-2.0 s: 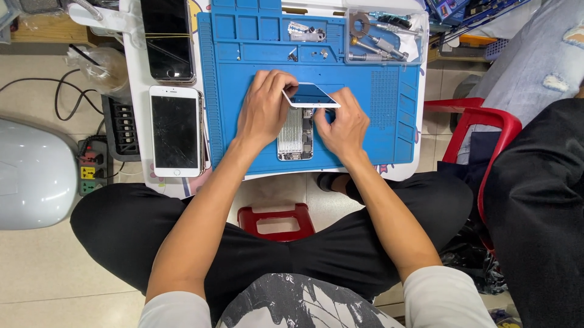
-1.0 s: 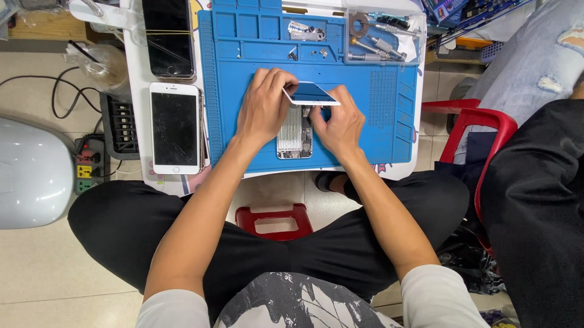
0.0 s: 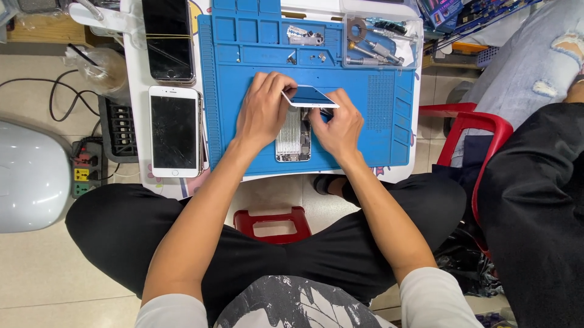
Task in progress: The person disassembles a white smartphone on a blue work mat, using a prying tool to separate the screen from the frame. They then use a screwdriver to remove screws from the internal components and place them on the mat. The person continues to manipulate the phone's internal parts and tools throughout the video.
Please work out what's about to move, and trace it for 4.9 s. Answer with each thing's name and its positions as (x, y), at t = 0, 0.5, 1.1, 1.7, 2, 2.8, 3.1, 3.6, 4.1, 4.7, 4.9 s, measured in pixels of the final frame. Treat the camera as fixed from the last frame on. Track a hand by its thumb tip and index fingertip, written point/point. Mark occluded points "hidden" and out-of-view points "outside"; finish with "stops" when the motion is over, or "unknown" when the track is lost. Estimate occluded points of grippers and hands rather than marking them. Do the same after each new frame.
white phone screen assembly: (310, 97) (310, 94) (311, 93) (339, 135) (352, 112) (338, 115) (313, 107) (317, 114) (325, 110) stops
open phone body with exposed internals: (293, 128) (293, 128) (293, 128) (293, 128) (301, 122) (249, 122) (249, 121) (241, 119) stops
metal tweezers: (325, 113) (325, 109) (333, 108) (372, 106) (398, 99) (369, 105) (332, 105) (366, 95) (392, 88) (379, 99) (379, 99)
left hand: (289, 92)/(294, 90) (289, 91)/(295, 89) (288, 90)/(297, 88) (321, 111)/(334, 103) (323, 115)/(314, 73) (262, 121)/(256, 97) (270, 122)/(264, 85) (299, 120)/(304, 110) (297, 114)/(303, 109) stops
right hand: (315, 106)/(320, 107) (313, 106)/(319, 106) (323, 107)/(329, 109) (343, 106)/(345, 115) (354, 99)/(358, 93) (347, 105)/(347, 104) (329, 113)/(323, 107) (323, 112)/(329, 100) (381, 87)/(384, 84) (366, 84)/(383, 74) (348, 116)/(352, 101)

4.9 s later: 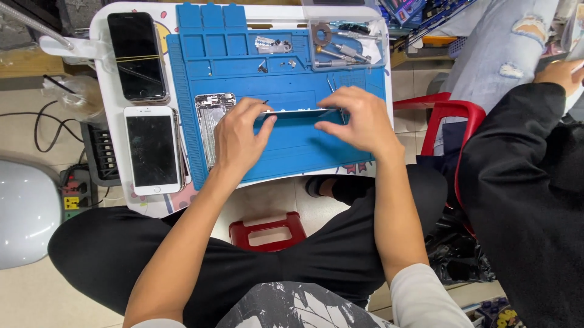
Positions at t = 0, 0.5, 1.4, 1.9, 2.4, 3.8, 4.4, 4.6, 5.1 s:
white phone screen assembly: (297, 111) (300, 116) (291, 119) (287, 121) (292, 119) (294, 117) (292, 115) stops
silver precision screwdriver: (350, 52) (350, 52) (361, 48) (345, 78) (317, 94) (322, 90) (313, 96) stops
left hand: (273, 119)/(272, 115) (284, 118)/(282, 117) (288, 121)/(286, 120) (291, 124)/(289, 116) (287, 119)/(285, 118) (287, 119)/(289, 116) (287, 116)/(288, 114) stops
right hand: (319, 117)/(321, 103) (305, 120)/(302, 114) (354, 48)/(358, 43) (332, 82)/(333, 77) (306, 103)/(307, 99) (314, 95)/(313, 91) (301, 103)/(303, 97) (301, 104)/(302, 98) (295, 102)/(299, 94)

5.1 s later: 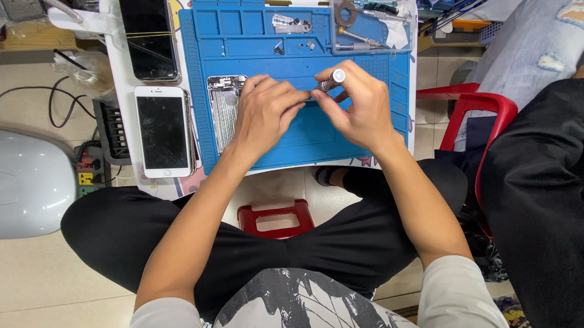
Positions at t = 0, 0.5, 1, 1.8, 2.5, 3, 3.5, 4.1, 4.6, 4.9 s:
right hand: (315, 89)/(320, 80) (317, 91)/(316, 71) (320, 83)/(313, 67) (332, 76)/(322, 59) (324, 82)/(320, 63) (328, 82)/(319, 60) (314, 95)/(315, 61) stops

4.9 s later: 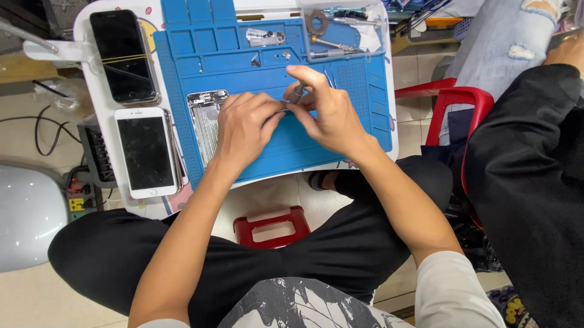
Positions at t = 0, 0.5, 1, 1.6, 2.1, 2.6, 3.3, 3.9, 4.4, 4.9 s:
silver precision screwdriver: (298, 92) (297, 88) (297, 88) (303, 82) (308, 78) (308, 116) (297, 121) (297, 120) (322, 114) (381, 97)
left hand: (281, 111)/(283, 112) (281, 111)/(283, 109) (281, 111)/(283, 109) (281, 112)/(284, 105) (281, 111)/(283, 108) (281, 114)/(282, 110) (259, 110)/(275, 102) (276, 127)/(273, 104) (274, 129)/(273, 105) (271, 121)/(276, 105)
right hand: (292, 103)/(289, 70) (290, 103)/(293, 66) (289, 103)/(293, 65) (291, 99)/(303, 56) (294, 95)/(318, 43) (295, 128)/(321, 89) (282, 127)/(306, 105) (283, 126)/(307, 104) (305, 115)/(337, 96) (385, 77)/(399, 89)

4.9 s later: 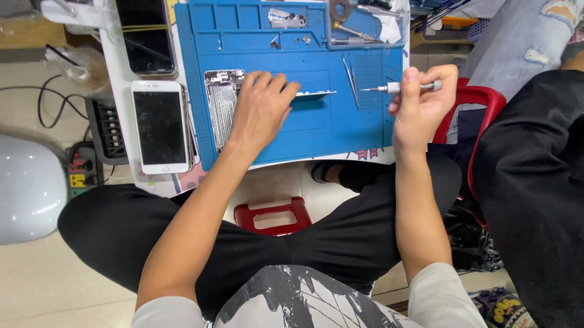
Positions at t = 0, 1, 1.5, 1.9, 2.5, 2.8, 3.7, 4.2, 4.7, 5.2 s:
metal tweezers: (351, 82) (351, 82) (357, 83) (378, 92) (321, 114) (319, 115) (322, 114) (429, 85) (424, 89) (424, 88)
silver precision screwdriver: (401, 87) (370, 16) (367, 29) stops
right hand: (407, 67)/(418, 81) (369, 17)/(371, 8) (358, 91)/(363, 92) (363, 100)/(366, 93) (305, 117)/(303, 113) (302, 118)/(303, 116) (307, 116)/(306, 116) (406, 83)/(405, 79) (400, 87)/(399, 83) (404, 85)/(406, 81)

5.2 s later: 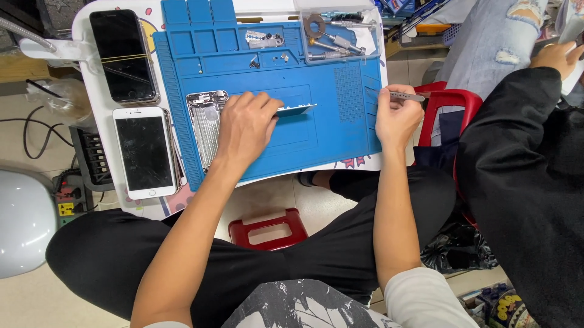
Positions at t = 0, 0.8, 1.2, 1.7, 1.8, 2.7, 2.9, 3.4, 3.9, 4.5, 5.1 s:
white phone screen assembly: (286, 109) (286, 116) (289, 116) (295, 120) (294, 117) (288, 112) stops
metal tweezers: (401, 95) (346, 87) (351, 69) stops
silver precision screwdriver: (343, 43) (343, 43) (343, 43) (344, 39) (343, 38) (338, 97) (333, 94) (358, 71) (341, 78) (329, 89) (330, 88)
left hand: (275, 121)/(278, 110) (282, 122)/(282, 118) (289, 122)/(291, 114) (289, 119)/(299, 115) (289, 117)/(298, 114) (287, 114)/(303, 110) stops
right hand: (385, 92)/(387, 88) (336, 94)/(340, 71) (338, 103)/(340, 61) (341, 39)/(345, 34) (342, 39)/(347, 35) (324, 102)/(329, 96) (325, 100)/(326, 93) (346, 82)/(389, 47) (326, 93)/(362, 57) (318, 98)/(344, 74) (316, 98)/(340, 75)

